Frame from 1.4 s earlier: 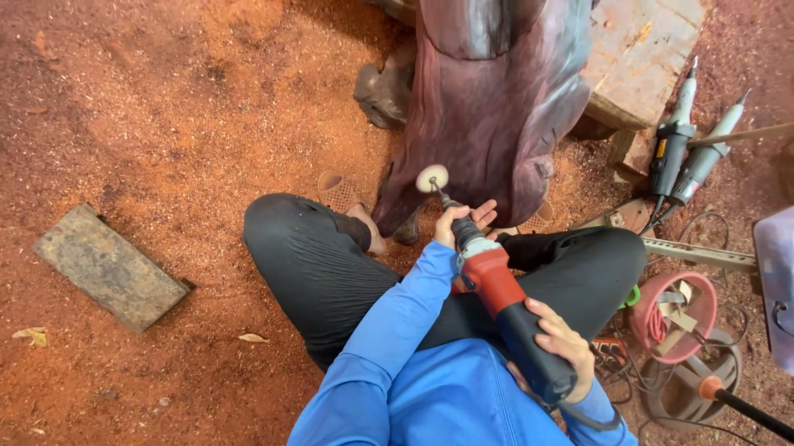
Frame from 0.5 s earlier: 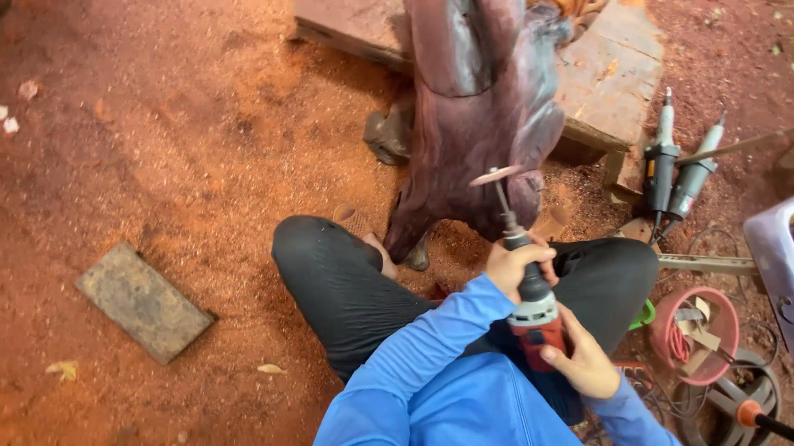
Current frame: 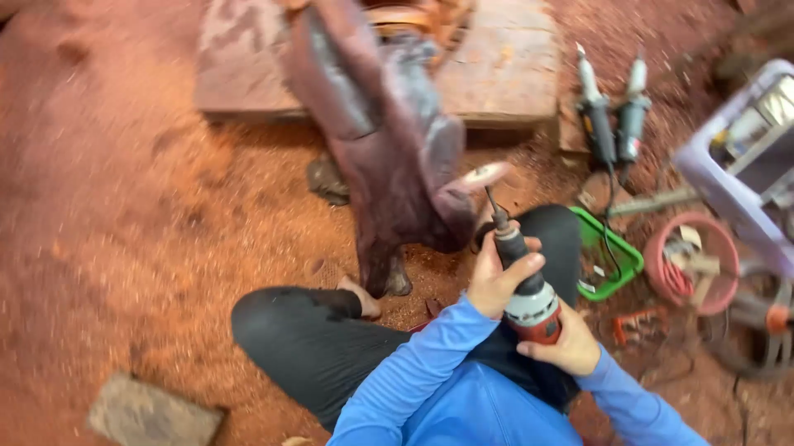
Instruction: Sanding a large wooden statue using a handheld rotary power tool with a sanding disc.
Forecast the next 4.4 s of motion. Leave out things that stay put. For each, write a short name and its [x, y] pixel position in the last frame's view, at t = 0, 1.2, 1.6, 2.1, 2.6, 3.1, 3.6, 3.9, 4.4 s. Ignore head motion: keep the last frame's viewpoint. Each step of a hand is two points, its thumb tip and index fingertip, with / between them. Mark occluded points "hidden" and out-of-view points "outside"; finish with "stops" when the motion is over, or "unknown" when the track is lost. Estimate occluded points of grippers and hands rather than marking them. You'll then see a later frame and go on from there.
red and black rotary sander with sanding disc: [536, 318] [561, 82] [515, 8] [510, 16] [507, 8] stops
dark purplish-brown wooden sculpture piece: [387, 149] [387, 149] [387, 149] [387, 149] [390, 134] [386, 146] [352, 167] [373, 177] [396, 145]
left hand: [534, 256]/[517, 228] [368, 244]/[354, 237] [361, 227]/[347, 229] [328, 193]/[335, 203] [330, 154]/[347, 168] [316, 182]/[323, 192] [299, 203]/[284, 209] [331, 208]/[310, 211] [313, 196]/[325, 202]
right hand: [518, 345]/[528, 295] [540, 98]/[554, 102] [499, 27]/[516, 27] [496, 42]/[523, 30] [447, 108]/[441, 113] [463, 123]/[459, 137] [422, 137]/[412, 140] [437, 153]/[433, 158] [452, 135]/[438, 134]

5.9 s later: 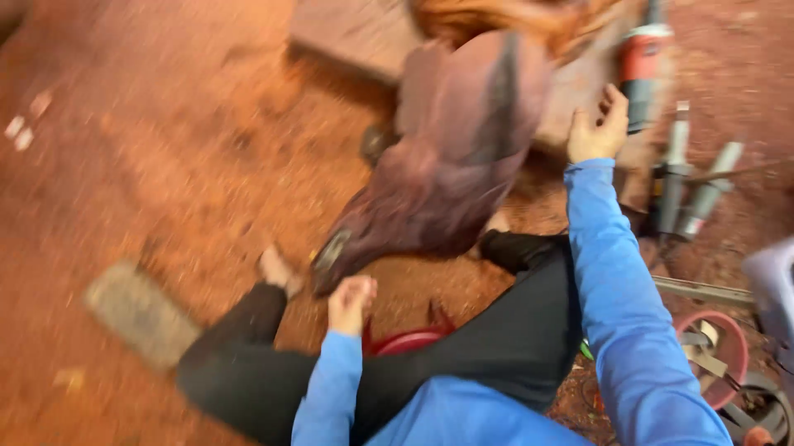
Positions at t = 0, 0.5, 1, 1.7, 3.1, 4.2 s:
red and black rotary sander with sanding disc: [641, 58] [654, 122] [674, 225] [481, 374] [458, 305] [433, 312]
left hand: [367, 285]/[368, 282] [400, 296]/[392, 292] [452, 274]/[451, 270] [450, 281]/[470, 283] [426, 238]/[430, 242] [389, 254]/[394, 262]

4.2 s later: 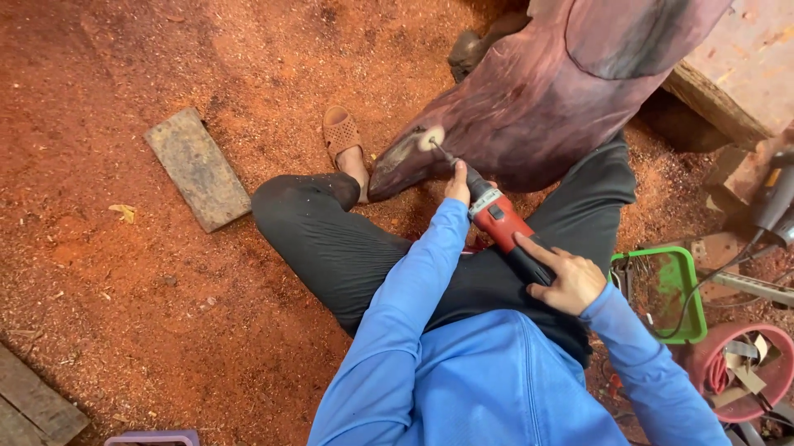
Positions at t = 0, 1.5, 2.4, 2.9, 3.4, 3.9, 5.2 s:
red and black rotary sander with sanding disc: [502, 224] [492, 215] [485, 204] [483, 209] [503, 204] [516, 197] [515, 213]
left hand: [465, 158]/[461, 175] [458, 149]/[453, 169] [466, 137]/[452, 154] [461, 143]/[448, 160] [480, 137]/[465, 151] [499, 110]/[494, 134] [490, 134]/[484, 149]
right hand: [529, 290]/[522, 234] [514, 284]/[506, 230] [499, 277]/[493, 220] [500, 277]/[492, 222] [513, 275]/[510, 219] [544, 253]/[545, 198] [535, 275]/[537, 221]

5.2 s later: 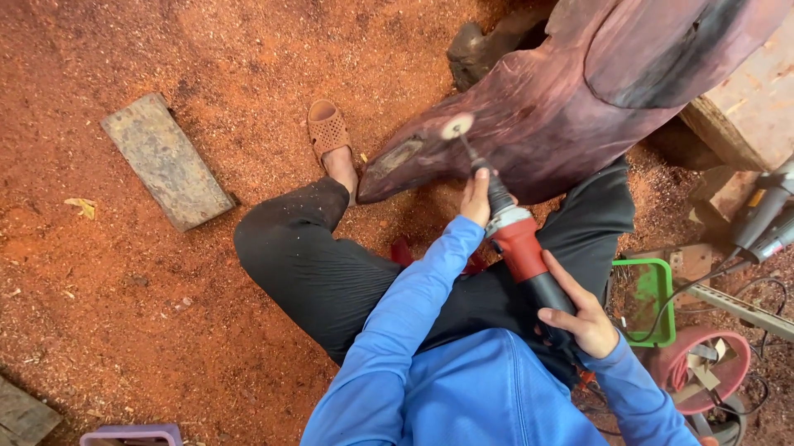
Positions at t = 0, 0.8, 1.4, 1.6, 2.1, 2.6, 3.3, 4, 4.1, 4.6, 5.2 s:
red and black rotary sander with sanding disc: [520, 248] [512, 250] [510, 260] [498, 256] [505, 260] [496, 250] [519, 256] [510, 257] [504, 255] [494, 245] [486, 245]
left hand: [499, 163]/[489, 169] [482, 171]/[478, 177] [487, 187]/[472, 196] [478, 186]/[476, 196] [480, 189]/[473, 200] [465, 184]/[453, 197] [492, 187]/[484, 197] [477, 192]/[457, 203] [472, 193]/[451, 206] [461, 184]/[443, 198] [458, 183]/[439, 194]
right hand: [537, 317]/[542, 259] [530, 316]/[534, 258] [529, 323]/[532, 266] [518, 318]/[519, 261] [523, 321]/[525, 263] [515, 312]/[514, 255] [534, 322]/[536, 261] [529, 321]/[524, 261] [527, 317]/[519, 259] [516, 310]/[509, 252] [506, 312]/[501, 251]

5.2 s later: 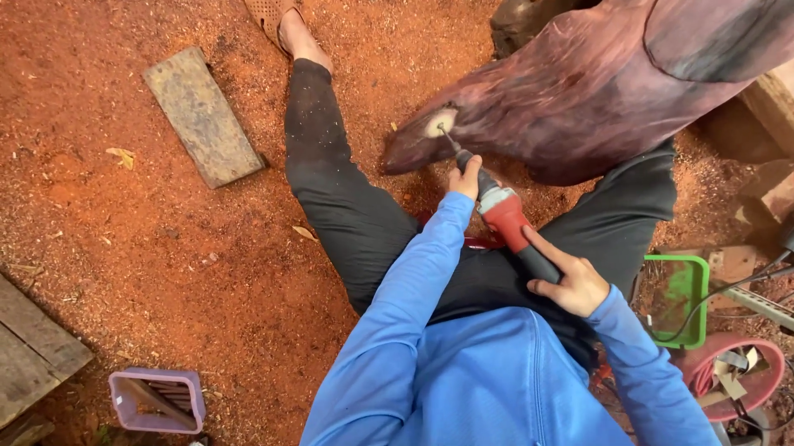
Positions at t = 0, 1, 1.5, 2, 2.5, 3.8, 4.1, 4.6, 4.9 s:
red and black rotary sander with sanding disc: [507, 219] [517, 229] [549, 243] [586, 221] [586, 220] [581, 228] [580, 229] [596, 234] [619, 242]
left hand: [485, 156]/[463, 168] [497, 161]/[479, 172] [522, 171]/[499, 180] [532, 158]/[514, 171] [537, 153]/[521, 165] [539, 156]/[528, 163] [539, 159]/[527, 165] [562, 159]/[549, 161] [588, 161]/[574, 171]
right hand: [523, 285]/[523, 223] [529, 295]/[530, 234] [562, 310]/[564, 248] [616, 289]/[608, 225] [615, 288]/[607, 225] [608, 294]/[600, 233] [608, 296]/[600, 235] [616, 304]/[618, 243] [638, 312]/[639, 250]

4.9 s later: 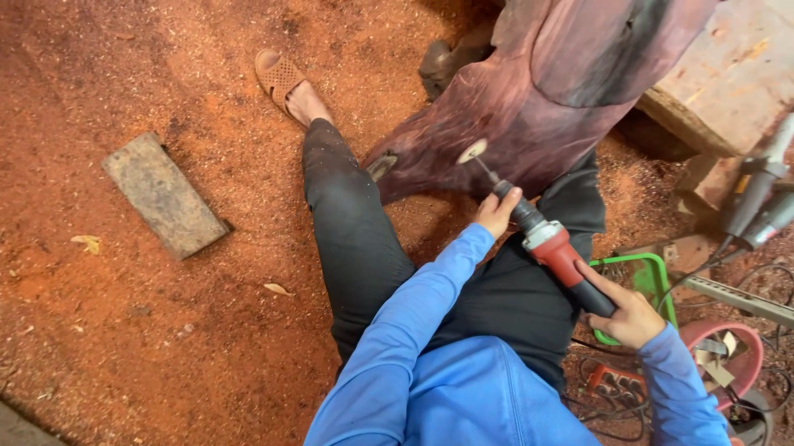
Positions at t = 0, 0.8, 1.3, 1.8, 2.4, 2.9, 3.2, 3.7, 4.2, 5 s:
red and black rotary sander with sanding disc: [560, 256] [549, 238] [563, 234] [597, 217] [655, 165] [666, 155] [673, 162] [680, 158] [688, 144] [692, 140]
left hand: [516, 188]/[510, 195] [516, 168]/[500, 168] [540, 155]/[531, 157] [560, 131]/[557, 139] [576, 86]/[584, 97] [580, 82]/[587, 97] [576, 97]/[587, 109] [583, 91]/[599, 101] [585, 62]/[576, 86] [581, 81]/[583, 105]
right hand: [590, 320]/[579, 261] [570, 302]/[572, 249] [569, 298]/[581, 242] [617, 297]/[621, 229] [714, 260]/[689, 171] [739, 257]/[707, 163] [758, 259]/[717, 161] [763, 251]/[766, 170] [657, 168]/[692, 125] [695, 164]/[726, 124]

